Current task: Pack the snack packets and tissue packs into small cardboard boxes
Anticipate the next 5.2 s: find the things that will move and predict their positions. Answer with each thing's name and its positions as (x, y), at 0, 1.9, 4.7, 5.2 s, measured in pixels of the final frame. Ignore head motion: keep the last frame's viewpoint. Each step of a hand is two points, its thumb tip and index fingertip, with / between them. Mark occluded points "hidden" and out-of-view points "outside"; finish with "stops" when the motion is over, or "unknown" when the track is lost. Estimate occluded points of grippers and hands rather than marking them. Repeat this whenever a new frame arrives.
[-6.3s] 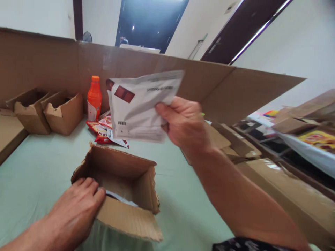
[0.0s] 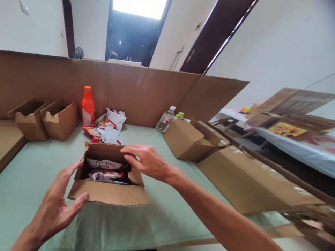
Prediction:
small taped cardboard box: (108, 174) (154, 170) (217, 173) (217, 173)
white packet with maroon squares: (113, 137) (113, 137) (127, 132) (144, 141)
left hand: (83, 191)/(80, 163) (135, 169)/(146, 159) unknown
right hand: (125, 156)/(117, 153) (174, 195)/(170, 171) (125, 142)/(120, 139) (87, 137)/(91, 130)

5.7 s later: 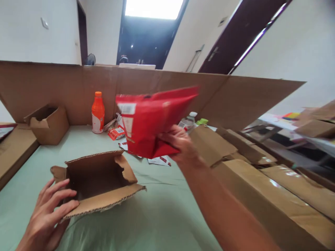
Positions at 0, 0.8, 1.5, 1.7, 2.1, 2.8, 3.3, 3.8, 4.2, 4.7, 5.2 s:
small cardboard box with torn flaps: (97, 183) (101, 185) (104, 188) (105, 189) (106, 190) (106, 194) (105, 198) (107, 201) (108, 202) (109, 198) (105, 197)
red chip bag: (152, 122) (91, 191) (101, 193) (104, 193) (110, 194) (106, 207) (113, 202) (113, 205) (109, 207) (108, 207) (105, 203)
white packet with maroon squares: (125, 146) (125, 146) (129, 142) (128, 142) (159, 129) (104, 187) stops
white packet with maroon squares: (159, 160) (159, 160) (159, 160) (159, 160) (159, 160) (159, 160) (151, 149) (159, 156) (114, 178) (97, 186) (107, 187)
right hand: (153, 133)/(147, 133) (111, 186)/(109, 187) (134, 147)/(131, 139) (126, 147)/(128, 142) (153, 138)/(148, 136) (112, 194)/(101, 198) (145, 154)/(149, 148) (153, 152)/(157, 157) (135, 181)/(125, 191) (108, 189)/(105, 191) (120, 164)/(114, 164)

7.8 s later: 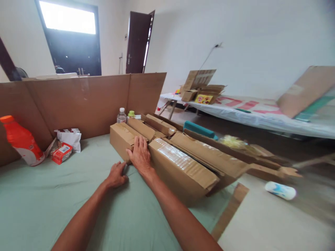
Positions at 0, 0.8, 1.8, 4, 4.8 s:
small cardboard box with torn flaps: (126, 141) (125, 151) stops
red and beige Three Squirrels snack packet: (60, 152) (60, 152) (60, 152) outside outside
left hand: (134, 174)/(133, 165) outside outside unknown
right hand: (129, 147)/(136, 137) (106, 208)/(102, 198) (90, 217)/(88, 206) (127, 230)/(130, 233) outside

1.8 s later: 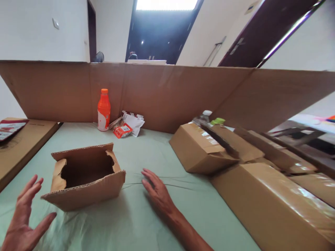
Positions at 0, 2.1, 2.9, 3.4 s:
small cardboard box with notched flaps: (86, 178) (86, 178) (86, 178) (102, 169)
red and beige Three Squirrels snack packet: (121, 129) (164, 221) (159, 237) (150, 130)
right hand: (142, 178)/(139, 172) (197, 205)/(188, 210) (159, 229)/(160, 247) (167, 130)/(162, 119)

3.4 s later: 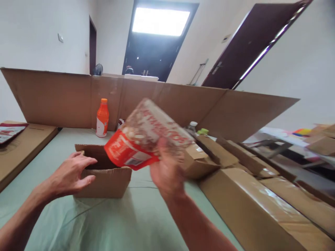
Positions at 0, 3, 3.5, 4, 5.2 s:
red and beige Three Squirrels snack packet: (147, 137) (104, 186) stops
white packet with maroon squares: hidden (120, 146) (116, 152) (141, 190) (98, 178)
right hand: (160, 138)/(156, 128) (124, 149)/(127, 146) (124, 160)/(120, 158) (148, 191)/(147, 173) (103, 175)/(100, 181)

